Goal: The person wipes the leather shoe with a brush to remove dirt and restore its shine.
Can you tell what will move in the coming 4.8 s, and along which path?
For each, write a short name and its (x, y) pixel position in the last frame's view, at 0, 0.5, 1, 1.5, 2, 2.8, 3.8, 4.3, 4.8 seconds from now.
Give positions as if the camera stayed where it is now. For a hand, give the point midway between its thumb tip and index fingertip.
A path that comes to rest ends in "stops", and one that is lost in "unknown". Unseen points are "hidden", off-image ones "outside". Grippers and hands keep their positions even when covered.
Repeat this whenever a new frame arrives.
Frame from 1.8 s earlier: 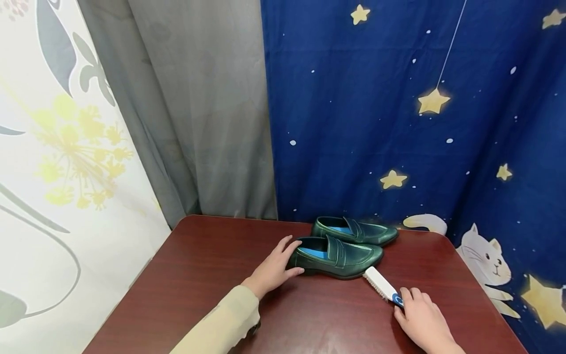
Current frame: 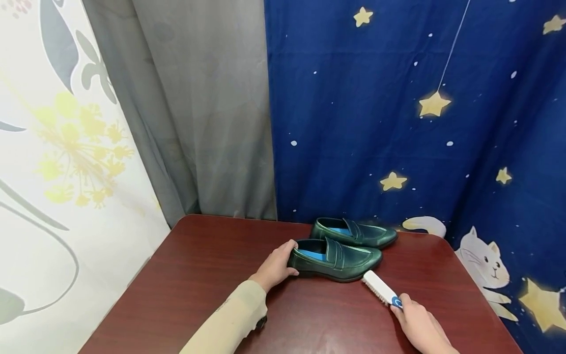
dark green leather loafer: (334, 262) (334, 268) (333, 277) (334, 285) (335, 294) (337, 278) (336, 264) stops
white and blue shoe brush: (389, 295) (396, 290) (384, 289) (374, 289) (361, 287) (339, 281) (321, 265) (317, 263) (307, 260)
left hand: (293, 262) (291, 267) (289, 274) (288, 283) (292, 291) (291, 272) (289, 258) stops
right hand: (391, 310) (395, 302) (384, 300) (374, 299) (360, 296) (337, 291) (322, 276) (317, 274) (306, 272)

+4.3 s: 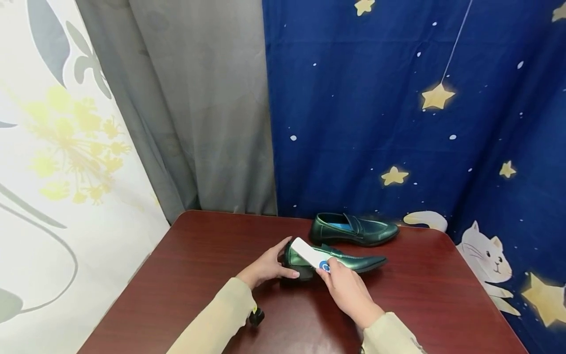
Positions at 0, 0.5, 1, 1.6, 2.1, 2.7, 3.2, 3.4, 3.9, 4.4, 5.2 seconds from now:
dark green leather loafer: (337, 259) (335, 261) (335, 261) (335, 261) (337, 259) (331, 263) (334, 264) (334, 265) (333, 269) stops
white and blue shoe brush: (317, 260) (307, 257) (304, 261) (316, 264) (331, 266) (350, 270) (367, 269) (373, 270) (386, 271) (394, 270) (392, 272)
right hand: (318, 271) (307, 269) (304, 272) (315, 276) (332, 277) (350, 281) (366, 281) (374, 281) (386, 284) (394, 283) (391, 285)

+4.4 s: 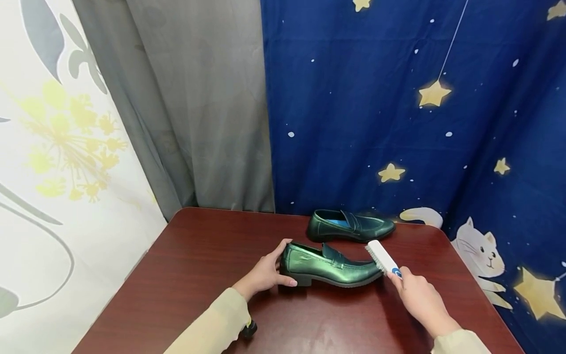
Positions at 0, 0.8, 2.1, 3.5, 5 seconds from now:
white and blue shoe brush: (390, 265) (388, 268) (378, 267) (334, 265) (300, 261)
right hand: (390, 278) (387, 281) (376, 281) (333, 279) (300, 275)

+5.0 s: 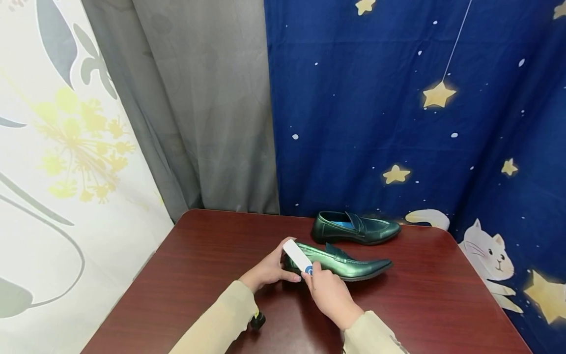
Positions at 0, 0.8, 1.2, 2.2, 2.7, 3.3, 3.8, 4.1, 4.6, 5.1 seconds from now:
white and blue shoe brush: (304, 263) (302, 264) (307, 264) (325, 269) (336, 270) (348, 272) (367, 273) (380, 273) (392, 272) (401, 272)
right hand: (305, 276) (303, 277) (309, 277) (326, 282) (335, 282) (347, 283) (367, 286) (379, 286) (391, 288) (399, 287)

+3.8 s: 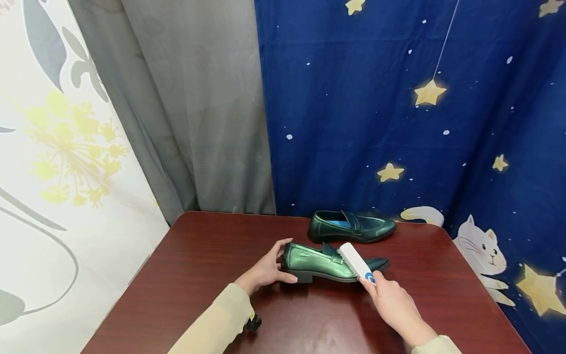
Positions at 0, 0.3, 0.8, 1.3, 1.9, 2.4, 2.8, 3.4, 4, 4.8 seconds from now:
white and blue shoe brush: (363, 270) (375, 271) (386, 269) (396, 269) (396, 267) (392, 269) (390, 270) (386, 271) (374, 272) (358, 274)
right hand: (362, 284) (374, 284) (386, 285) (394, 284) (395, 279) (391, 282) (389, 282) (383, 285) (372, 287) (355, 289)

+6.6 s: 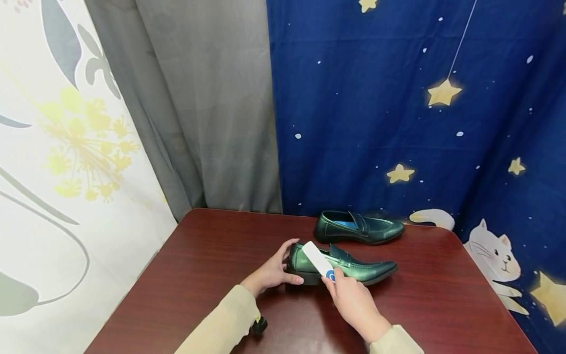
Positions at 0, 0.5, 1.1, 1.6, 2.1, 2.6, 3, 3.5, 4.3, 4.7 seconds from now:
white and blue shoe brush: (325, 267) (314, 267) (309, 272) (318, 273) (328, 274) (342, 275) (350, 276) (359, 277) (377, 279) (383, 279)
right hand: (325, 281) (314, 280) (311, 282) (320, 284) (329, 286) (342, 287) (350, 289) (359, 290) (375, 293) (383, 294)

